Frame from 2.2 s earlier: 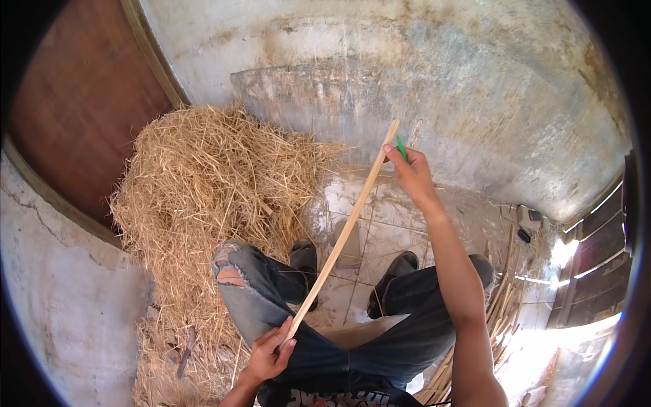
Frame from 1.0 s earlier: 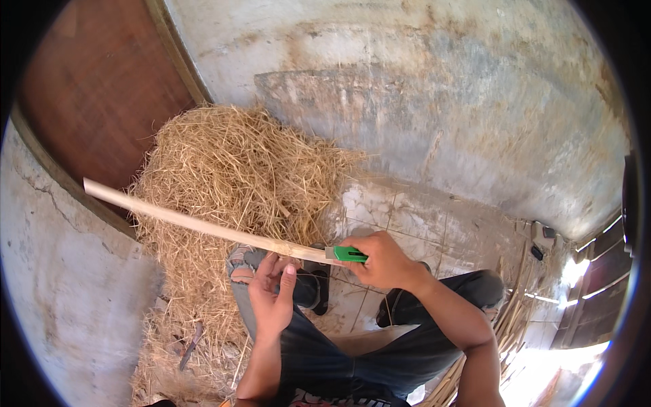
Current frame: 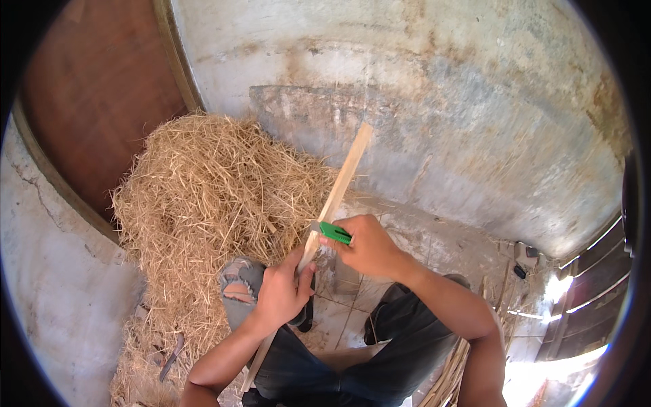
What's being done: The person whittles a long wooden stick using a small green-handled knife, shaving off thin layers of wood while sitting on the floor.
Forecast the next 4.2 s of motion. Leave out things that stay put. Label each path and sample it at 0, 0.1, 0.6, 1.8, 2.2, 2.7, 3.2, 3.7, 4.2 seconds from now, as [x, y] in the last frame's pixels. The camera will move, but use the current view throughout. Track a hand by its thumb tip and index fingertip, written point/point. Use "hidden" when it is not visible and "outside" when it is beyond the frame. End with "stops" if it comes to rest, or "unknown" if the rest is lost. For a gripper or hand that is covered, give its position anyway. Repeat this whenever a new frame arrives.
long flat wooden stick: [311, 246] [316, 229] [318, 229] [331, 243] [330, 241] [310, 257] [328, 243] [331, 253] [322, 267]
green-handled utility knife: [337, 233] [342, 215] [403, 191] [353, 244] [358, 230] [449, 172] [356, 242] [376, 204] [453, 197]
left hand: [311, 267]/[309, 249] [316, 251]/[315, 233] [318, 246]/[318, 232] [331, 261]/[326, 236] [327, 262]/[322, 236] [315, 279]/[311, 253] [329, 265]/[324, 240] [329, 273]/[325, 248] [327, 281]/[327, 255]
right hand: [322, 242]/[329, 238] [328, 223]/[335, 222] [385, 190]/[386, 198] [344, 249]/[356, 251] [346, 235]/[364, 235] [447, 171]/[448, 191] [347, 246]/[361, 252] [366, 205]/[381, 217] [444, 200]/[452, 209]

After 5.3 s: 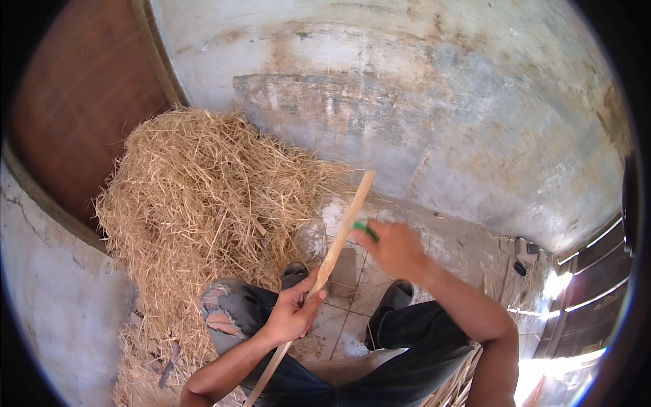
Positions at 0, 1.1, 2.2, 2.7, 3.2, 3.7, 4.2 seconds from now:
long flat wooden stick: [321, 279] [316, 268] [319, 277] [327, 288] [316, 286] [327, 293] [331, 296]
green-handled utility knife: [366, 231] [342, 260] [345, 272] [447, 186] [338, 278] [431, 184] [409, 197]
left hand: [323, 294]/[321, 268] [314, 285]/[319, 265] [315, 290]/[326, 273] [316, 303]/[333, 287] [306, 290]/[325, 292] [316, 304]/[338, 293] [319, 306]/[339, 296]
right hand: [354, 237]/[374, 243] [332, 269]/[351, 265] [335, 280]/[353, 277] [439, 185]/[439, 198] [329, 286]/[347, 282] [429, 183]/[430, 201] [412, 192]/[413, 207]

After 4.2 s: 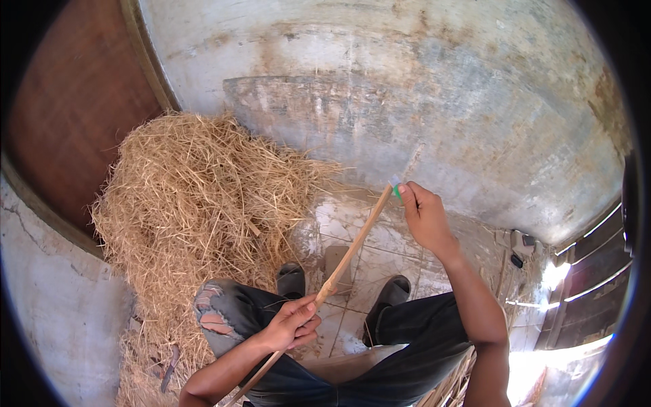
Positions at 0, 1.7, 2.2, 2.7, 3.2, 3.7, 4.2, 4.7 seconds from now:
long flat wooden stick: [323, 293] [312, 281] [311, 279] [310, 273] [310, 272] [324, 283] [309, 279] [323, 288]
green-handled utility knife: [399, 192] [338, 248] [332, 258] [355, 255] [341, 273] [394, 210] [336, 272] [438, 171]
left hand: [312, 303]/[333, 293] [305, 293]/[322, 279] [303, 290]/[321, 275] [306, 290]/[315, 267] [313, 292]/[309, 263] [316, 303]/[323, 277] [301, 288]/[318, 274] [310, 301]/[327, 284]
right hand: [401, 187]/[403, 202] [342, 241]/[356, 248] [335, 252]/[347, 261] [334, 266]/[345, 270] [329, 278]/[338, 274] [366, 211]/[374, 216] [328, 282]/[344, 272] [423, 167]/[426, 182]

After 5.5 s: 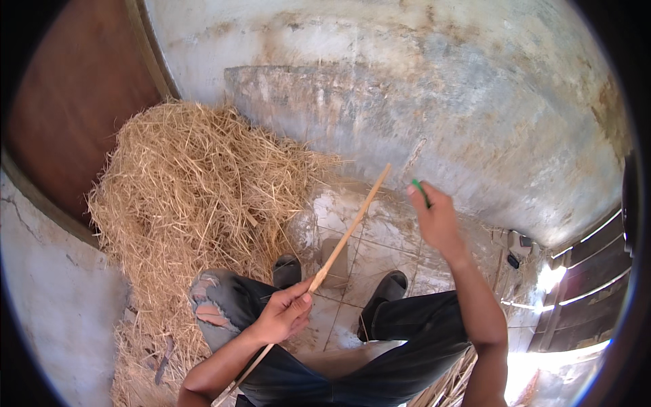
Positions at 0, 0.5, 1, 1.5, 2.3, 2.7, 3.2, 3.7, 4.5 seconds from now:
green-handled utility knife: [422, 193] [421, 180] [391, 210] [344, 263] [447, 174] [409, 205] [389, 215] [391, 209] [371, 229]
right hand: [405, 192]/[409, 199] [410, 181]/[413, 193] [366, 212]/[379, 220] [331, 275]/[354, 270] [447, 168]/[435, 185] [396, 197]/[403, 208] [370, 216]/[384, 228] [383, 199]/[390, 214] [354, 233]/[371, 244]

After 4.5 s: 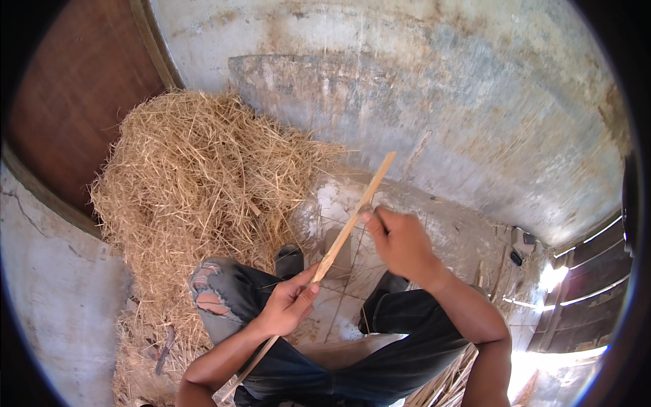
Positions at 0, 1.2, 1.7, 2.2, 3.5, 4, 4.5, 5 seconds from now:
long flat wooden stick: [322, 269] [319, 265] [319, 262] [319, 261] [307, 252] [319, 256] [308, 251] [311, 252]
green-handled utility knife: [377, 219] [356, 231] [357, 226] hidden [349, 252] [349, 245] [338, 251] [330, 268]
left hand: [317, 288]/[322, 263] [313, 283]/[322, 261] [316, 283]/[321, 258] [314, 282]/[321, 258] [311, 276]/[300, 245] [320, 280]/[309, 248] [303, 268]/[310, 249] [307, 269]/[311, 247]
right hand: [360, 222]/[377, 234] [341, 235]/[356, 248] [342, 234]/[357, 248] [340, 258]/[355, 276] [327, 262]/[333, 254] [329, 254]/[335, 251] [323, 262]/[336, 255] [318, 277]/[336, 273]

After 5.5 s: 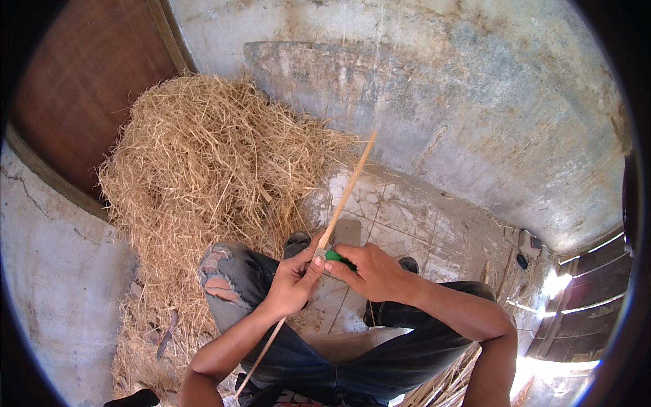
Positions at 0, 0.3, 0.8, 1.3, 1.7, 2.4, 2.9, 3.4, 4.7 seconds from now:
long flat wooden stick: [322, 244] [320, 244] [322, 245] [323, 245] [320, 243] [330, 266] [330, 244] [322, 239] [326, 250]
green-handled utility knife: [340, 259] [335, 258] [352, 215] [344, 261] [338, 257] [445, 149] [353, 249] [338, 251] [347, 255]
left hand: [321, 259]/[322, 235] [319, 256]/[319, 237] [324, 257]/[328, 245] [323, 259]/[327, 238] [320, 254]/[323, 240] [332, 266]/[336, 254] [321, 251]/[338, 241] [321, 249]/[323, 236] [322, 257]/[337, 248]
right hand: [330, 268]/[341, 265] [326, 266]/[341, 261] [353, 216]/[367, 216] [335, 269]/[348, 265] [328, 265]/[341, 259] [426, 156]/[429, 163] [339, 257]/[352, 254] [329, 259]/[340, 252] [335, 265]/[356, 258]

